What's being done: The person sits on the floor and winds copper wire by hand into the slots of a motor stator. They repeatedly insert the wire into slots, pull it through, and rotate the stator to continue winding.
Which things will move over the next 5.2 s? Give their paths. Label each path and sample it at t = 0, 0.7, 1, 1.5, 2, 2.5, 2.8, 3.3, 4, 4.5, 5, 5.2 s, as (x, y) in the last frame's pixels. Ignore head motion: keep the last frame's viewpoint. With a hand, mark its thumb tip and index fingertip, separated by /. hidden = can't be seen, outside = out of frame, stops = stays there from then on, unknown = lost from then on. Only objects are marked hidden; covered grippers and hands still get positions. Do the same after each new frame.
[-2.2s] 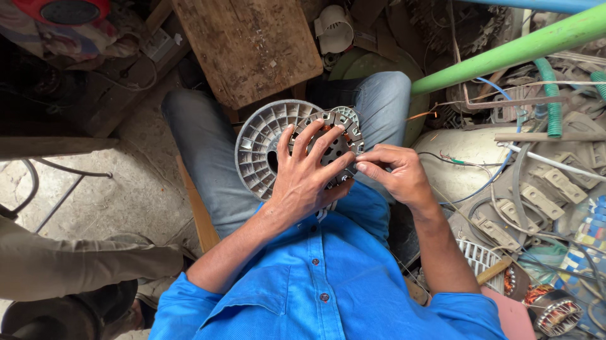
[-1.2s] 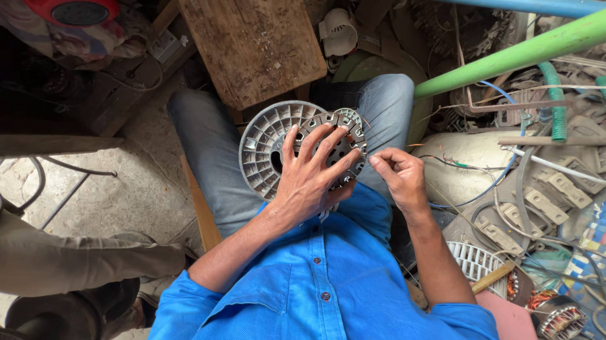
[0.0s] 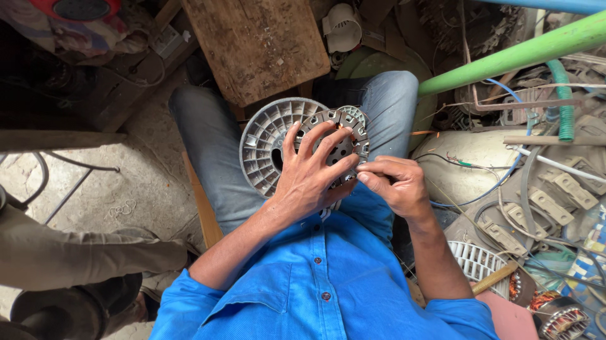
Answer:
thin copper wire: (360, 172) (371, 157) (370, 158) (364, 123) (376, 138) (360, 155) (362, 166) (370, 162) (367, 132) (373, 138) (357, 149) (361, 163)
left hand: (352, 184)/(355, 159) (353, 184)/(358, 156) (352, 182)/(358, 158) (353, 183)/(358, 156) (357, 180)/(361, 157) (355, 173)/(358, 147) (351, 175)/(357, 156) (354, 174)/(357, 157) (345, 169)/(353, 141) (347, 166)/(353, 141) (346, 168)/(354, 142) (347, 172)/(360, 151)
right hand: (362, 176)/(361, 169) (374, 161)/(374, 158) (369, 160)/(367, 157) (344, 138)/(337, 130) (380, 141)/(378, 140) (358, 162)/(356, 159) (367, 170)/(365, 164) (373, 166)/(372, 163) (359, 136)/(354, 132) (376, 142)/(373, 142) (358, 153)/(358, 149) (364, 167)/(363, 159)

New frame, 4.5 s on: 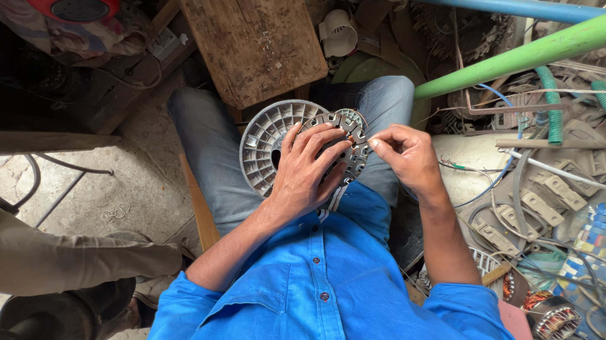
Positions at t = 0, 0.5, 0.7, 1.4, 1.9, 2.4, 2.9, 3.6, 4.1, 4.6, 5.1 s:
thin copper wire: (369, 141) (354, 151) (358, 165) (365, 168) (366, 150) (367, 137) (377, 144) (359, 165) (365, 170) (373, 159) (414, 136)
left hand: (345, 168)/(351, 143) (344, 170)/(352, 145) (345, 174)/(357, 153) (344, 178)/(356, 158) (336, 172)/(353, 149) (342, 173)/(352, 154) (342, 172)/(352, 153) (344, 176)/(354, 158) (348, 175)/(351, 165) stops
right hand: (372, 145)/(370, 144) (355, 155)/(355, 151) (361, 169)/(360, 161) (367, 172)/(367, 172) (338, 155)/(333, 151) (367, 142)/(363, 136) (382, 148)/(382, 146) (365, 168)/(363, 163) (367, 177)/(365, 165) (375, 164)/(375, 156) (428, 149)/(428, 136)

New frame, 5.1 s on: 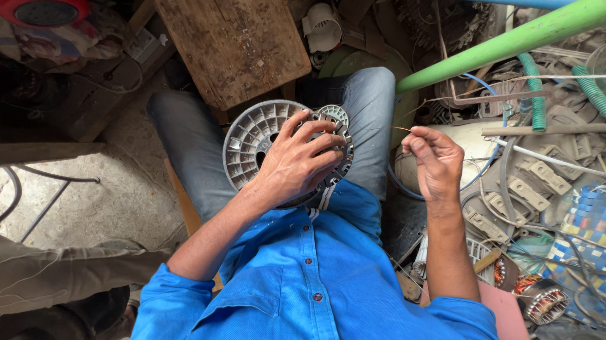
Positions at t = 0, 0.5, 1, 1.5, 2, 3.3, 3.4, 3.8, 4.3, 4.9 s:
thin copper wire: (401, 128) (399, 129) (397, 127) (376, 134) (356, 161) (349, 157) (349, 157) (347, 163) (352, 162) (352, 163)
left hand: (329, 169)/(339, 158) (329, 171)/(338, 160) (331, 169)/(341, 159) (330, 170)/(339, 159) (331, 161)/(346, 138) (329, 171)/(342, 160) (333, 170)/(341, 159) (329, 167)/(338, 160) (327, 173)/(342, 164) (313, 180)/(330, 171)
right hand: (415, 141)/(415, 128) (404, 142)/(408, 128) (412, 139)/(412, 127) (376, 159)/(375, 141) (359, 164)/(358, 158) (350, 158)/(354, 155) (350, 158)/(354, 156) (348, 164)/(353, 160) (353, 164)/(357, 163) (347, 166)/(349, 166)

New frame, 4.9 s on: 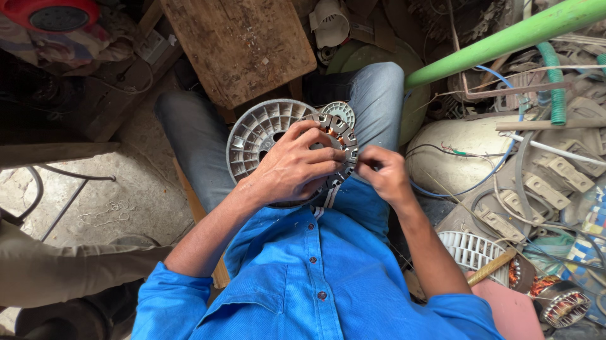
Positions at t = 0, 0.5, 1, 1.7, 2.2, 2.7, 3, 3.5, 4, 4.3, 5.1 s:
thin copper wire: (359, 161) (359, 136) (355, 143) (362, 147) (383, 144) (387, 143) (388, 143) (375, 151) (362, 162) (359, 160) (366, 140)
left hand: (319, 178)/(336, 169) (323, 174)/(340, 165) (324, 171)/(338, 162) (337, 165)/(352, 151) (332, 168)/(350, 153) (329, 168)/(351, 153) (329, 169)/(350, 154) (327, 169)/(349, 153) (328, 170)/(350, 154) (325, 176)/(350, 164) (327, 173)/(350, 163)
right hand: (354, 163)/(356, 164) (354, 144)/(351, 140) (360, 148)/(356, 144) (366, 174)/(363, 149) (388, 150)/(388, 142) (390, 151)/(393, 139) (388, 147)/(393, 141) (373, 159)/(376, 150) (364, 165)/(365, 160) (358, 165)/(360, 160) (369, 141)/(368, 140)

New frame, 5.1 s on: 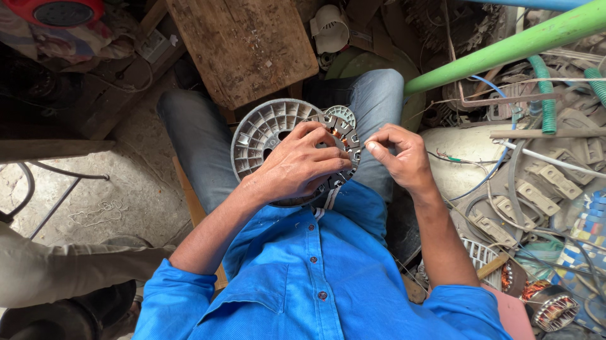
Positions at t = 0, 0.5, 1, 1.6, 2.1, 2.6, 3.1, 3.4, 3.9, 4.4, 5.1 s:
thin copper wire: (365, 144) (352, 152) (352, 167) (332, 111) (342, 110) (369, 171) (418, 178) (434, 198) (458, 172) (481, 165) (409, 171)
left hand: (327, 175)/(350, 166) (334, 164)/(349, 148) (336, 170)/(350, 159) (327, 174)/(339, 161) (329, 173)/(340, 161) (330, 174)/(341, 162) (331, 172)/(341, 161) (330, 174)/(343, 161) (332, 171)/(343, 159) (330, 173)/(342, 160) (337, 171)/(343, 161)
right hand: (368, 145)/(368, 144) (353, 157)/(353, 152) (354, 173)/(358, 163) (330, 137)/(324, 103) (342, 111)/(337, 97) (358, 105)/(346, 96) (441, 133)/(432, 119) (432, 163)/(446, 152) (490, 158)/(500, 127) (474, 180)/(498, 162) (461, 169)/(496, 137)

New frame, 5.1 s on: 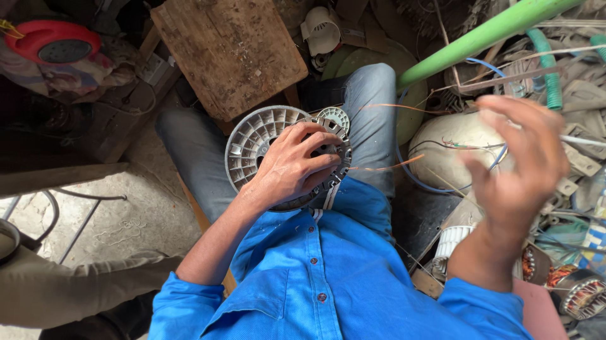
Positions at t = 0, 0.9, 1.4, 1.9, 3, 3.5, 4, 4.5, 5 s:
thin copper wire: (402, 163) (388, 137) (348, 168) (356, 162) (361, 143) (342, 163) (359, 164) (357, 154) (355, 140)
left hand: (334, 170)/(338, 160) (335, 171)/(340, 158) (334, 173)/(340, 160) (334, 175)/(341, 162) (326, 163)/(341, 143) (330, 167)/(343, 150) (324, 176)/(343, 160) (324, 176)/(339, 161) (327, 168)/(337, 154)
right hand: (455, 156)/(487, 119) (380, 225)/(374, 200) (355, 179)/(351, 169) (361, 165)/(359, 160) (363, 147)/(364, 145) (344, 166)/(345, 160) (361, 168)/(361, 165) (350, 168)/(343, 159) (359, 144)/(356, 141)

